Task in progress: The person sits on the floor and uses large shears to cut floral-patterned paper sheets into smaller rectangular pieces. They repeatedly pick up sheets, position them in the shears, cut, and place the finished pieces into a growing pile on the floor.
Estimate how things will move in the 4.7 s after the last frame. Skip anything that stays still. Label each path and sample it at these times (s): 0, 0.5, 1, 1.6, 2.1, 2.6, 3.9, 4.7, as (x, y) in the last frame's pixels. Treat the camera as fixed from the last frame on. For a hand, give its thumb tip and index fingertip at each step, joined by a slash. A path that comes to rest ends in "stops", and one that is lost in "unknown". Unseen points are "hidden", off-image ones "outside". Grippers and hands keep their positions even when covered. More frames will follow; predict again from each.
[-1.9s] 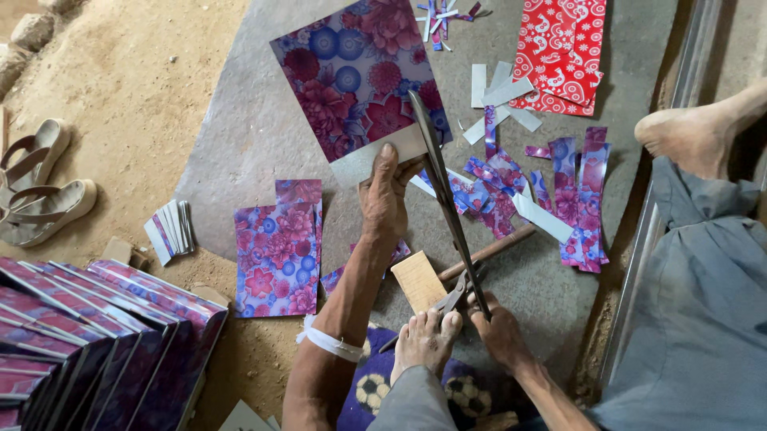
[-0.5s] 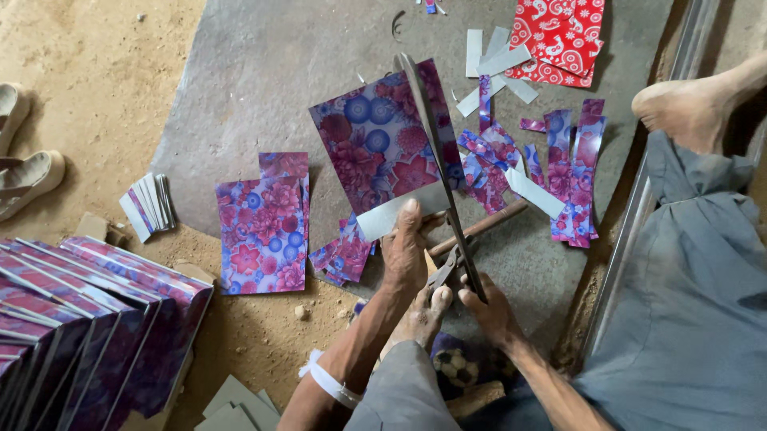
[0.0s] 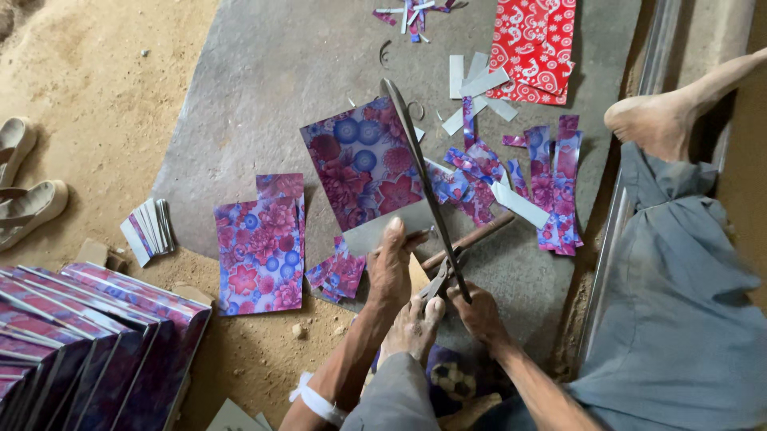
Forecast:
large metal shears: (428, 192) (425, 192) (430, 195) (431, 204) (430, 200) (432, 202) (421, 172) (421, 172)
grey rectangular template: (388, 229) (438, 246) (354, 91) (369, 102) (373, 105) (392, 152) (342, 260) (460, 233)
purple floral sheet: (366, 165) (516, 227) (439, 67) (442, 79) (444, 86) (454, 123) (448, 166) (527, 254)
left hand: (396, 227)/(411, 222) (441, 241)/(446, 228) (355, 106)/(316, 65) (371, 106)/(332, 74) (375, 110)/(337, 78) (393, 153)/(359, 119) (355, 267)/(336, 257) (475, 224)/(462, 182)
right hand: (452, 293)/(455, 294) (456, 269)/(451, 247) (455, 301)/(467, 281) (462, 315)/(466, 282) (453, 300)/(455, 296) (459, 308)/(461, 291) (449, 167)/(451, 127) (630, 236)/(587, 205)

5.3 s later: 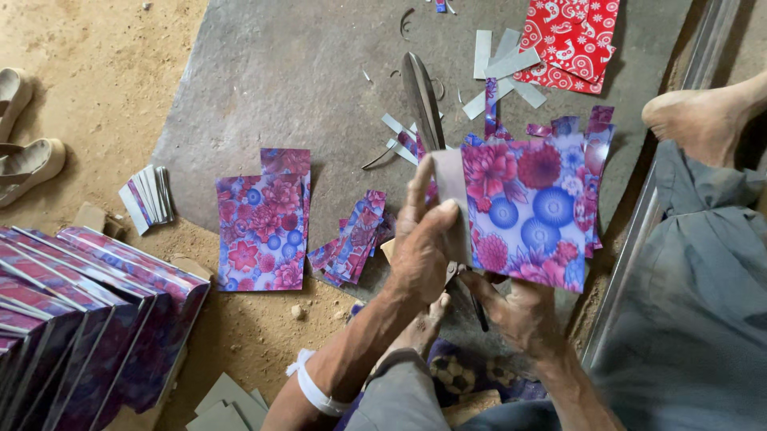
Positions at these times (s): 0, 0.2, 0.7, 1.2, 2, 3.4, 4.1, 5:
large metal shears: (433, 144) (446, 187) (449, 191) (447, 191) (445, 188) (448, 176) (448, 176) (448, 189)
grey rectangular template: (449, 206) (380, 55) (384, 73) (394, 91) (406, 132) (349, 252) (465, 240) (393, 60)
purple floral sheet: (520, 213) (468, 43) (457, 71) (465, 91) (471, 114) hidden (509, 245) (427, 55)
left hand: (447, 204)/(426, 153) (380, 78)/(338, 25) (383, 74)/(345, 39) (391, 91)/(354, 57) (409, 134)/(374, 100) (356, 253)/(350, 254) (465, 233)/(450, 192) (366, 22)/(344, 6)
right hand: (469, 278)/(481, 254) (464, 290)/(480, 268) (468, 307)/(472, 277) (464, 302)/(465, 289) (458, 294)/(462, 293) unknown

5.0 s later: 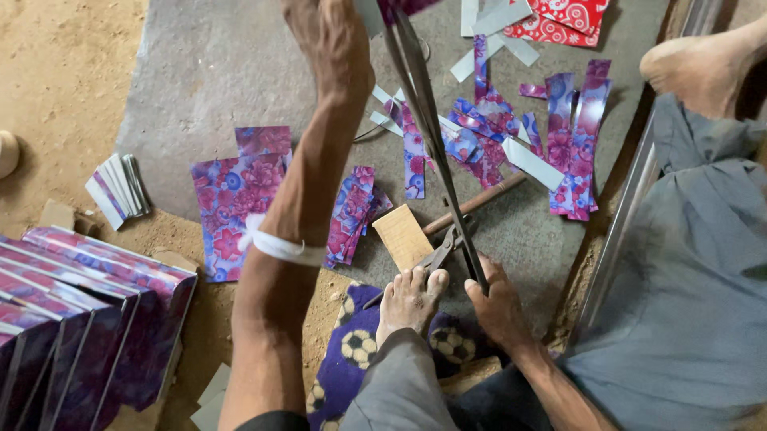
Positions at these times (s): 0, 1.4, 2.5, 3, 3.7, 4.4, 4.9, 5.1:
large metal shears: (439, 158) (440, 160) (441, 139) (441, 139) (441, 139) (434, 150) stops
grey rectangular template: (369, 14) (392, 100) (318, 218) (414, 201) (447, 198) (365, 35) (379, 55) (379, 55)
purple floral sheet: (407, 7) (444, 81) (416, 108) (504, 165) (477, 198) (400, 26) (420, 49) (421, 49)
left hand: outside (396, 106)/(349, 67) (330, 219)/(327, 217) (417, 212)/(412, 180) (446, 198)/(419, 148) (364, 38)/outside (378, 55)/(335, 19) (378, 49)/(334, 11)
right hand: (471, 282)/(474, 253) (458, 272)/(459, 268) (426, 120)/(438, 104) (529, 192)/(530, 176) (465, 270)/(502, 209) (470, 284)/(476, 252) (460, 271)/(460, 264) (454, 258)/(458, 258)

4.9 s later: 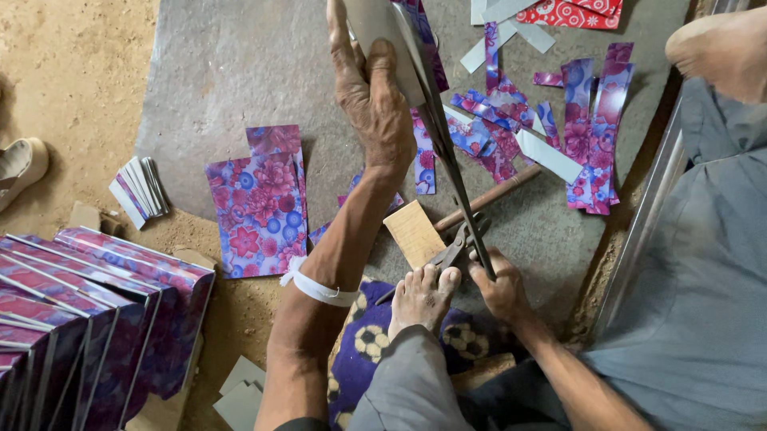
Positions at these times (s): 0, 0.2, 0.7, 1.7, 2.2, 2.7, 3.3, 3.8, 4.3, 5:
large metal shears: (445, 147) (444, 142) (445, 149) (442, 165) (443, 167) (444, 167) (438, 98) stops
grey rectangular template: (383, 50) (384, 50) (403, 99) (243, 226) (231, 218) (183, 198) (383, 185) (402, 214) (408, 201) (424, 189)
purple floral sheet: (425, 42) (427, 42) (437, 80) hidden hidden hidden hidden hidden hidden hidden
large purple floral sheet: (254, 215) (254, 215) (254, 215) (254, 215) (257, 213) (246, 202) (433, 241) (511, 169) (496, 170) (488, 136)
left hand: (382, 49)/(337, 15) (382, 43)/(336, 7) (403, 104)/(361, 65) (264, 228)/(234, 226) (251, 218)/(224, 225) (206, 200)/(182, 204) (401, 205)/(372, 175) (390, 213)/(394, 208) (392, 199)/(394, 209) (390, 195)/(382, 169)
right hand: (474, 267)/(475, 260) (468, 253)/(473, 253) (473, 265)/(475, 256) (463, 268)/(467, 267) (463, 268)/(467, 264) (464, 269)/(468, 267) (516, 284)/(516, 221) (575, 233)/(578, 207) (552, 218)/(549, 213) (440, 224)/(454, 202)

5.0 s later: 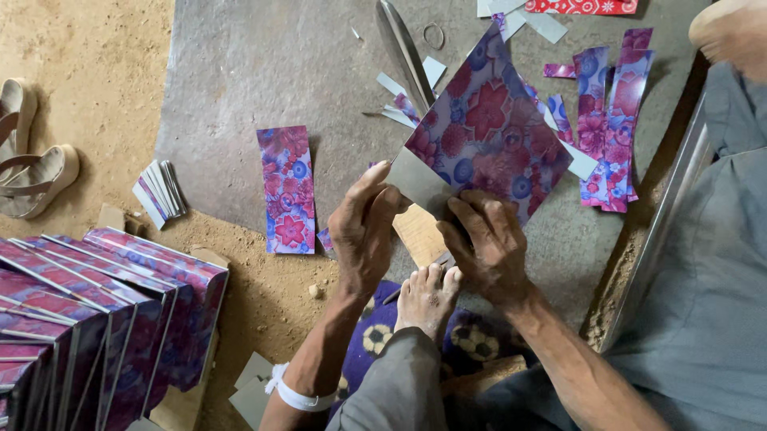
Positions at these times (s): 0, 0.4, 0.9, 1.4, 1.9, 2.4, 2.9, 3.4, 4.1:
large metal shears: (422, 102) (422, 102) (422, 102) (447, 143) (451, 153) (453, 150) (450, 142) (452, 145) (451, 138)
grey rectangular template: (425, 189) (427, 186) (423, 173) outside (358, 93) (361, 95) (359, 96) (382, 137) (383, 139)
large purple floral sheet: (485, 134) (486, 135) (493, 137) outside (367, 8) (373, 19) (373, 23) (392, 46) (390, 50)
left hand: (391, 195)/(383, 169) (389, 187)/(385, 170) (437, 190)/(440, 192) outside (361, 91)/(386, 78) (365, 96)/(389, 85) (364, 96)/(389, 85) (386, 137)/(409, 128) (388, 140)/(410, 130)
right hand: (444, 224)/(457, 202) (444, 225)/(455, 204) (442, 220)/(449, 196) (478, 253)/(487, 243) (487, 272)/(493, 241) (485, 270)/(489, 252) (479, 256)/(482, 256) (481, 268)/(486, 249) (481, 256)/(479, 255)

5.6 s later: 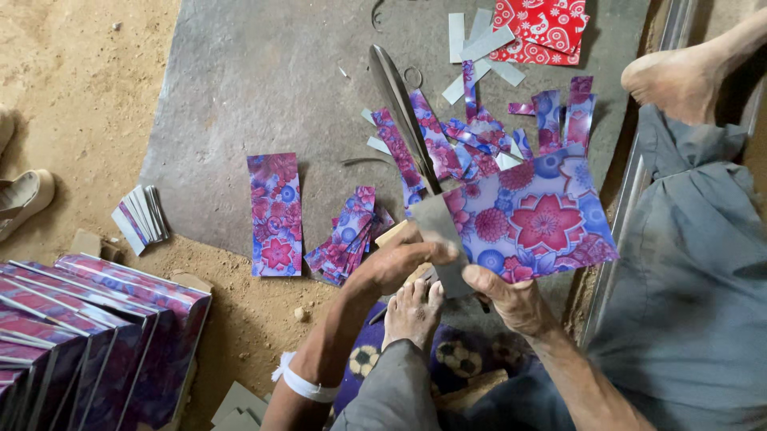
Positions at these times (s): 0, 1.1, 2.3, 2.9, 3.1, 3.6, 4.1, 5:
grey rectangular template: (442, 244) (359, 72) (387, 129) (343, 235) (337, 230) (352, 223) (470, 220) (347, 6)
large purple floral sheet: (527, 218) (441, 61) (449, 97) (439, 132) (436, 132) (474, 126) (549, 249) outside
left hand: (443, 247)/(458, 237) (365, 75)/(314, 42) (389, 128)/(347, 91) (358, 241)/(328, 221) (353, 241)/(326, 230) (372, 234)/(356, 214) (494, 215)/(475, 168) outside
right hand: (473, 272)/(471, 257) (470, 296)/(472, 262) (454, 273)/(463, 279) (467, 191)/(487, 151) (455, 144)/(460, 95) (494, 124)/(510, 117) (617, 228)/(590, 201) (458, 277)/(466, 267)

